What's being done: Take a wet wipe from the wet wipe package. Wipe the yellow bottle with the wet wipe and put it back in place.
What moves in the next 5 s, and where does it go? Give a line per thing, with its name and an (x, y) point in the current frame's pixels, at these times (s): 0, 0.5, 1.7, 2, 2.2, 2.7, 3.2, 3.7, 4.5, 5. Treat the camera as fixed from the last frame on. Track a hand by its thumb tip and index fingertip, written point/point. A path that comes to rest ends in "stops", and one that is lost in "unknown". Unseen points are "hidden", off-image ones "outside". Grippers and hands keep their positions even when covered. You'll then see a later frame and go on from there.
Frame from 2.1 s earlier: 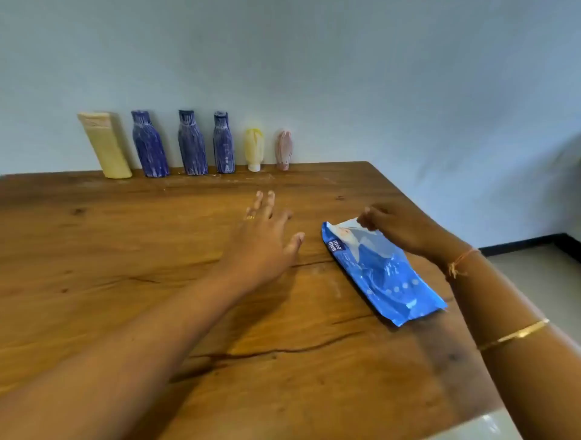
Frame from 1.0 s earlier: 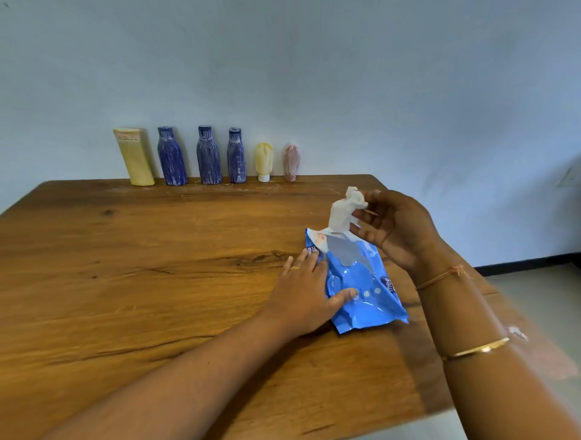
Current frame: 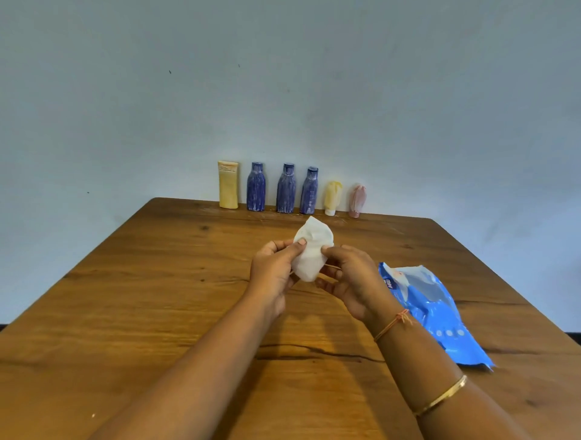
white wet wipe: (311, 249) (282, 239) (284, 216) (288, 213) (290, 216) (318, 246) (324, 280) (252, 298) (262, 297) (305, 283)
large flat yellow bottle: (229, 185) (229, 185) (233, 188) (234, 189) (228, 198) (262, 249) (290, 296) (299, 295) (304, 296) (290, 299)
left hand: (306, 242)/(300, 242) (270, 228)/(268, 225) (234, 166)/(221, 153) (230, 169)/(223, 161) (226, 177)/(222, 174) (244, 243)/(243, 221) (271, 310)/(262, 272) (266, 314)/(263, 279) (260, 317)/(261, 275) (271, 322)/(262, 274)
right hand: (321, 248)/(317, 249) (288, 234)/(287, 231) (289, 212)/(290, 207) (292, 209)/(296, 204) (295, 212)/(298, 207) (319, 254)/(322, 244) (327, 290)/(319, 281) (264, 312)/(255, 273) (254, 312)/(264, 272) (311, 289)/(309, 265)

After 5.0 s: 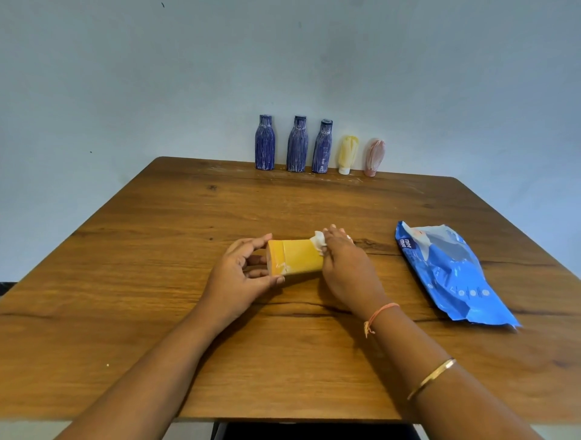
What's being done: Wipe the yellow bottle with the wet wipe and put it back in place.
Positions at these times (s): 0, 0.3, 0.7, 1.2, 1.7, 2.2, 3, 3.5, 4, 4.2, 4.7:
white wet wipe: (319, 241) (297, 251) (304, 245) (284, 256) (331, 252) (298, 258) (322, 253) (308, 253) (307, 256) (322, 253) (311, 255)
large flat yellow bottle: (302, 257) (315, 256) (300, 258) (315, 258) (307, 259) (314, 258) (306, 262) (306, 267) (311, 274) (311, 270) (317, 265)
left hand: (282, 280)/(273, 230) (283, 279)/(271, 232) (286, 281)/(273, 235) (279, 275)/(272, 239) (286, 283)/(273, 234) (284, 284)/(274, 242) (293, 289)/(283, 242) (291, 291)/(292, 248) (288, 291)/(307, 255) (282, 292)/(302, 252) (284, 276)/(311, 252)
right hand: (325, 247)/(323, 222) (294, 266)/(291, 227) (309, 251)/(304, 223) (279, 280)/(265, 239) (337, 261)/(331, 232) (302, 268)/(291, 234) (322, 258)/(318, 229) (313, 258)/(305, 225) (312, 257)/(300, 253) (329, 255)/(317, 248) (318, 260)/(304, 245)

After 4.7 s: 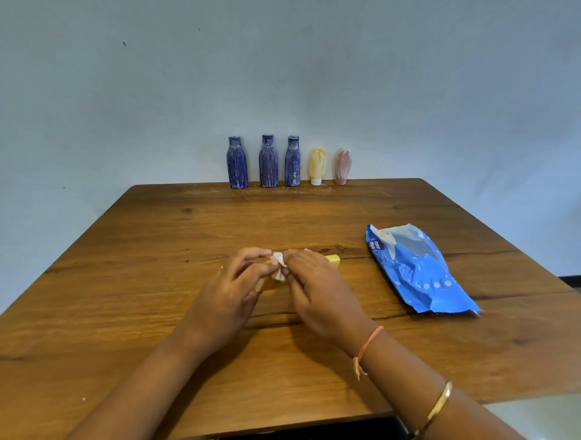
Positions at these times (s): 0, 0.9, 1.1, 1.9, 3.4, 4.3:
white wet wipe: (279, 266) (270, 273) (291, 275) (301, 269) (306, 272) (312, 283)
large flat yellow bottle: (285, 275) (310, 278) (281, 280) (288, 288) (293, 284) (287, 291)
left hand: (256, 289)/(277, 263) (282, 286)/(241, 211) (276, 302)/(230, 208) (277, 309)/(232, 216) (279, 303)/(232, 207) (269, 308)/(265, 251)
right hand: (285, 270)/(272, 257) (277, 286)/(258, 253) (296, 279)/(282, 255) (299, 272)/(294, 250) (303, 287)/(295, 252) (308, 299)/(300, 256)

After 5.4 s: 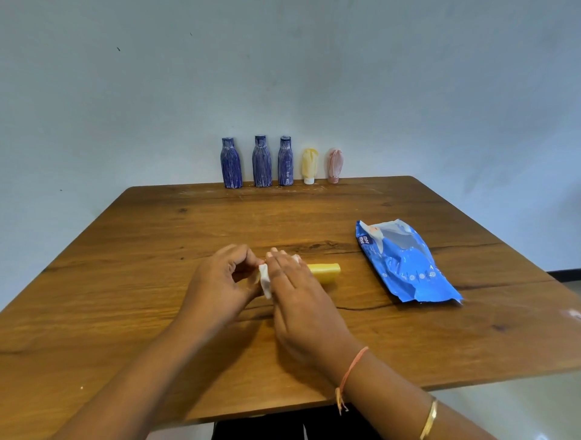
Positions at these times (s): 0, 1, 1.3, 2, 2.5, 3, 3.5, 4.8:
white wet wipe: (265, 279) (275, 244) (299, 223) (271, 241) (257, 240) (253, 246) (253, 249) (293, 237)
large flat yellow bottle: (313, 273) (273, 263) (278, 246) (264, 219) (292, 213) (289, 217) (289, 220) (270, 239)
left hand: (267, 278)/(261, 274) (295, 264)/(282, 227) (288, 254)/(284, 228) (270, 220)/(264, 216) (270, 225)/(265, 233) (268, 229)/(266, 234) (272, 227)/(273, 233) (275, 238)/(258, 219)
right hand: (269, 285)/(261, 244) (283, 243)/(270, 227) (305, 225)/(292, 219) (286, 256)/(280, 206) (277, 255)/(264, 211) (271, 265)/(259, 219) (270, 262)/(258, 218) (291, 237)/(286, 255)

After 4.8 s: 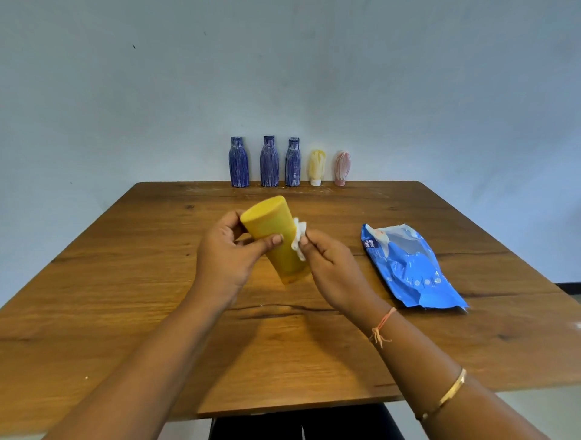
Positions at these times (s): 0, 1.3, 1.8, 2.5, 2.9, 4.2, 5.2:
white wet wipe: (300, 238) (291, 232) (282, 232) (283, 226) (275, 234) (263, 242) (286, 224)
large flat yellow bottle: (277, 239) (275, 252) (278, 257) (277, 249) hidden (289, 300) (280, 275)
left hand: (282, 238)/(266, 218) (280, 257)/(279, 233) (281, 257)/(290, 244) (276, 261)/(278, 247) (273, 255)/(277, 256) (283, 267)/(296, 259) (295, 266)/(297, 245)
right hand: (298, 237)/(293, 255) (296, 240)/(288, 220) (287, 236)/(273, 222) (289, 231)/(281, 212) (280, 234)/(272, 214) (278, 251)/(260, 221) (289, 223)/(282, 239)

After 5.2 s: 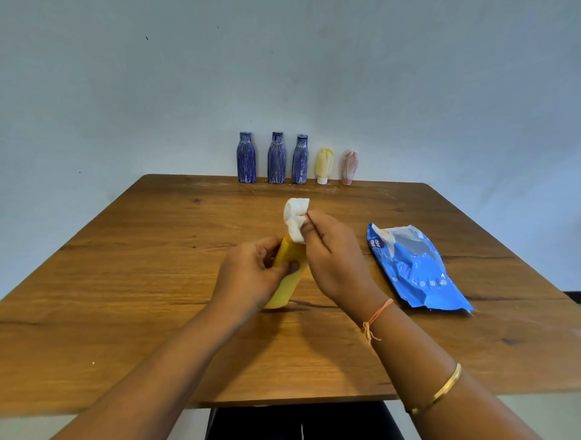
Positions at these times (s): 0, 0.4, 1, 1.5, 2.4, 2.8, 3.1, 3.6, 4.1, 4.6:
white wet wipe: (296, 219) (281, 229) (284, 233) (314, 222) (305, 228) (316, 210) (301, 253) (323, 236) (286, 233) (300, 220)
large flat yellow bottle: (288, 269) (287, 262) (286, 252) (285, 244) (287, 239) (292, 251) (268, 230) (285, 259) (277, 244) (292, 252)
left hand: (303, 261)/(306, 241) (286, 254)/(286, 251) (287, 259)/(288, 257) (283, 254)/(287, 227) (288, 250)/(290, 222) (298, 252)/(296, 226) (270, 224)/(267, 212) (284, 260)/(226, 199) (299, 258)/(291, 211) (312, 284)/(308, 231)
right hand: (299, 218)/(291, 234) (286, 225)/(278, 203) (293, 226)/(279, 215) (320, 227)/(309, 229) (315, 239)/(298, 207) (321, 216)/(305, 221) (299, 256)/(284, 252) (316, 232)/(317, 249) (295, 246)/(287, 205) (306, 225)/(297, 194)

